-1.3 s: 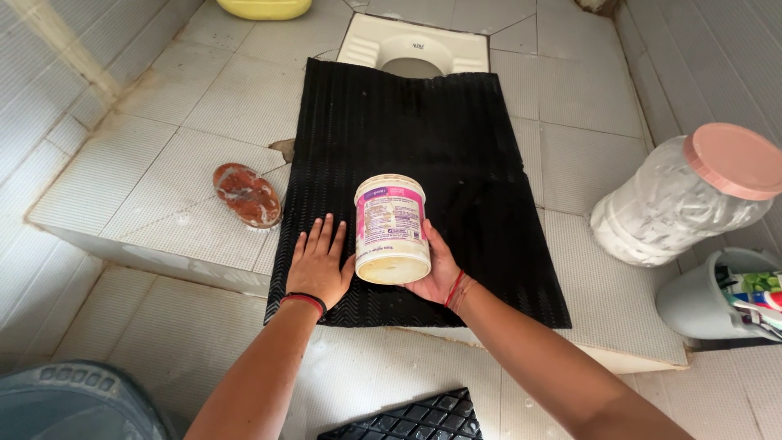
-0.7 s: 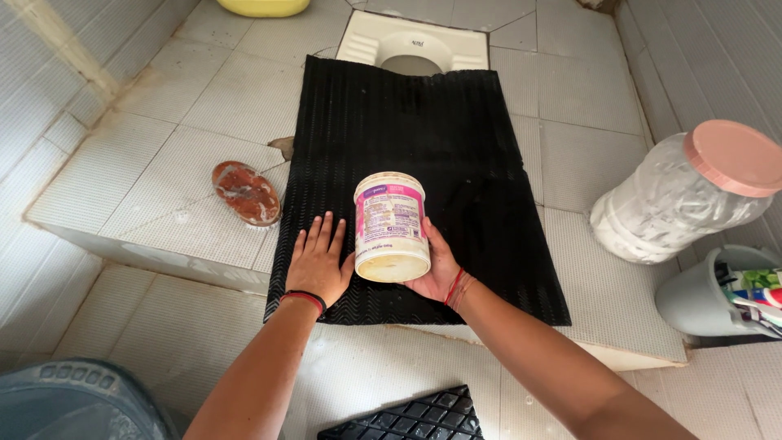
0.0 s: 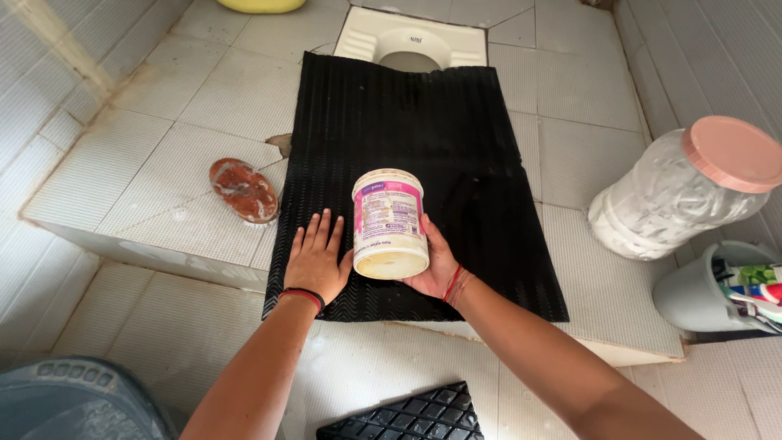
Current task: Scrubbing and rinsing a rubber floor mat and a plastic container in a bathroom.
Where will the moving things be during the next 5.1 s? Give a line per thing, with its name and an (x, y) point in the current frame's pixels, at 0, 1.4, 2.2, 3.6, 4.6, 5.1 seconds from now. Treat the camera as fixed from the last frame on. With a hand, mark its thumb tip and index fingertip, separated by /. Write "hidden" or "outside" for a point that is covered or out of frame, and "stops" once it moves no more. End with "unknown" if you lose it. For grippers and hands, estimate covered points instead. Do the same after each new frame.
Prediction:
white plastic tub with pink label: (389, 224) (389, 224) (389, 224) (389, 225) outside outside
right hand: (426, 210)/(379, 221) (427, 211)/(378, 221) (426, 210)/(378, 219) (426, 211)/(377, 221) (133, 416)/outside outside/(13, 384)

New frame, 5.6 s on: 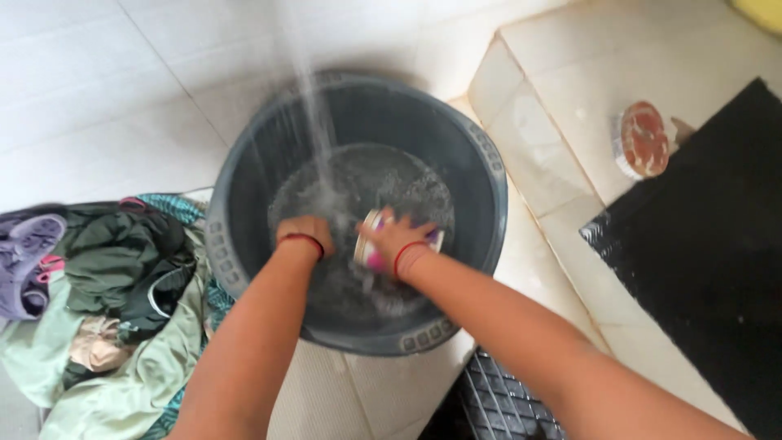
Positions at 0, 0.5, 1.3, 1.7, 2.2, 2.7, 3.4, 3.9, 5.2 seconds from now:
white plastic tub with pink label: (393, 243) (403, 262) (350, 189) (348, 186) (348, 188) (417, 157) (667, 274) (745, 349) (764, 327)
left hand: (324, 241)/(320, 238) (319, 245)/(315, 225) (307, 172)/(309, 168) (292, 154)/(307, 147) (301, 164)/(321, 165) (402, 175)/(405, 173) (618, 218)/(639, 239) (737, 280)/(732, 308) (740, 277)/(715, 274)
right hand: (382, 272)/(363, 216) (363, 286)/(374, 256) (360, 220)/(363, 210) (363, 220)/(359, 203) (360, 216)/(359, 212) (430, 188)/(429, 178) (749, 253)/(750, 258) (729, 362)/outside outside

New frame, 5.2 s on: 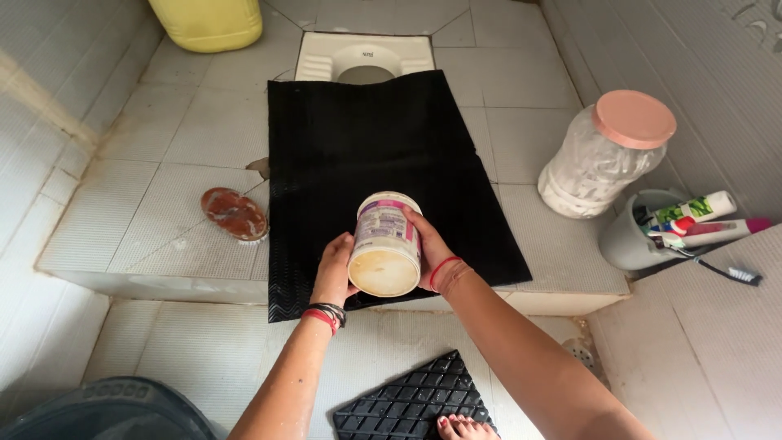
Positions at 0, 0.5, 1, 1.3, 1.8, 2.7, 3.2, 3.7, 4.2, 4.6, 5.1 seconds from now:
white plastic tub with pink label: (386, 244) (402, 254) (385, 265) (347, 269) (211, 340) outside outside outside (334, 309) (340, 266) (328, 181)
left hand: (345, 237)/(349, 234) (370, 240)/(373, 234) (370, 237)/(330, 229) (357, 253)/(299, 222) (210, 328)/(129, 308) outside outside outside (319, 265)/(305, 288) (326, 237)/(305, 250) (291, 207)/(312, 206)
right hand: (407, 204)/(380, 222) (420, 216)/(393, 235) (393, 242)/(394, 229) (363, 240)/(351, 235) (231, 293)/(219, 272) outside outside (144, 321)/(151, 337) (308, 241)/(309, 254) (378, 227)/(334, 234) (358, 139)/(312, 165)

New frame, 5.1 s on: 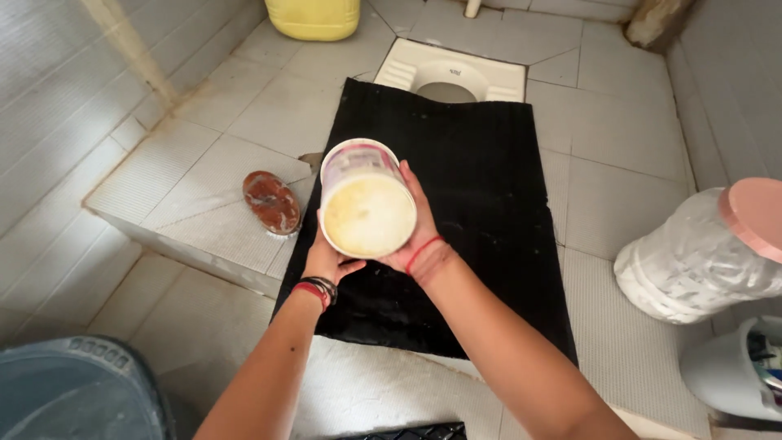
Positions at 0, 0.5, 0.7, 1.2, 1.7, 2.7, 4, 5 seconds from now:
white plastic tub with pink label: (365, 199) (348, 259) (349, 270) (356, 278) (356, 282) (359, 283) (95, 426) (10, 392)
left hand: (322, 215)/(346, 218) (303, 214)/(339, 226) (309, 222)/(338, 233) (311, 236)/(339, 242) (310, 240)/(336, 243) (311, 243)/(337, 244) (56, 406)/(107, 387) (78, 369)/outside
right hand: (405, 164)/(349, 180) (382, 220)/(336, 238) (384, 231)/(365, 243) (382, 289)/(389, 243) (379, 296)/(389, 243) (382, 300)/(391, 243) (88, 385)/(111, 378) (101, 401)/(69, 298)

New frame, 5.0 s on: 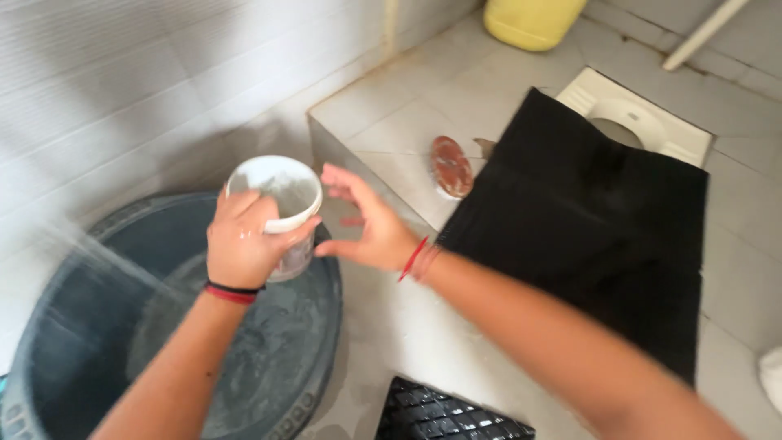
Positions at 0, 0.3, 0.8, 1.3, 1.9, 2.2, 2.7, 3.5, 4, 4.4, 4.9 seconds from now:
white plastic tub with pink label: (277, 215) (401, 225) (470, 320) (458, 271) (518, 218) (641, 112) hidden outside outside outside outside
large black ribbed rubber mat: (586, 220) (586, 220) (586, 220) (586, 220) (597, 199) (661, 118) outside outside outside outside outside
left hand: (315, 221)/(267, 229) (429, 237)/(380, 217) (501, 339)/(479, 296) (484, 292)/(459, 256) (511, 264)/(500, 239) (661, 180)/(614, 141) unknown
right hand: (322, 252)/(329, 167) (479, 307)/(474, 220) (490, 316)/(496, 271) (513, 314)/(500, 272) (559, 283)/(535, 259) (743, 198)/(700, 168) outside unknown

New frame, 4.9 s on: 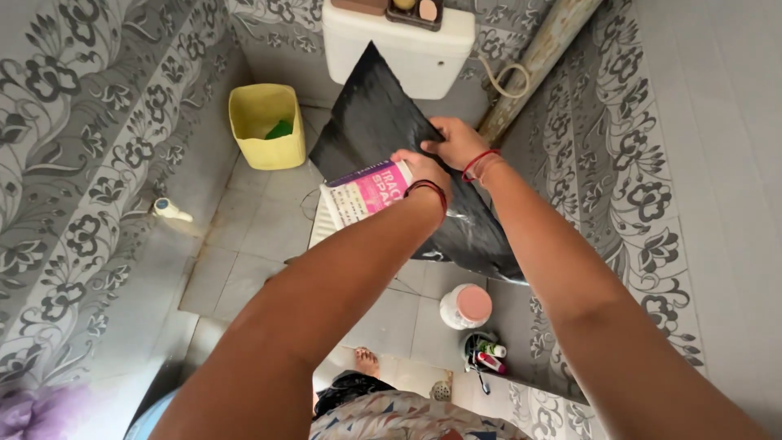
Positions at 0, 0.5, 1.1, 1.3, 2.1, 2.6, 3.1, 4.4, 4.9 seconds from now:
white plastic tub with pink label: (369, 196) (267, 207) (150, 322) (102, 386) outside outside outside outside (174, 405)
large black ribbed rubber mat: (409, 165) (397, 189) (275, 249) (206, 295) (187, 408) (254, 352) (233, 366) (243, 373) (241, 380)
left hand: (419, 205)/(418, 190) (331, 192)/(325, 184) (185, 347)/(184, 329) (122, 401)/(125, 401) outside outside outside outside outside
right hand: (421, 146)/(416, 137) (392, 150)/(386, 140) (264, 220)/(255, 206) (194, 270)/(182, 255) (167, 363)/(161, 356) (269, 313)/(269, 307) (241, 342)/(247, 322) (272, 345)/(265, 333) (237, 332)/(230, 319)

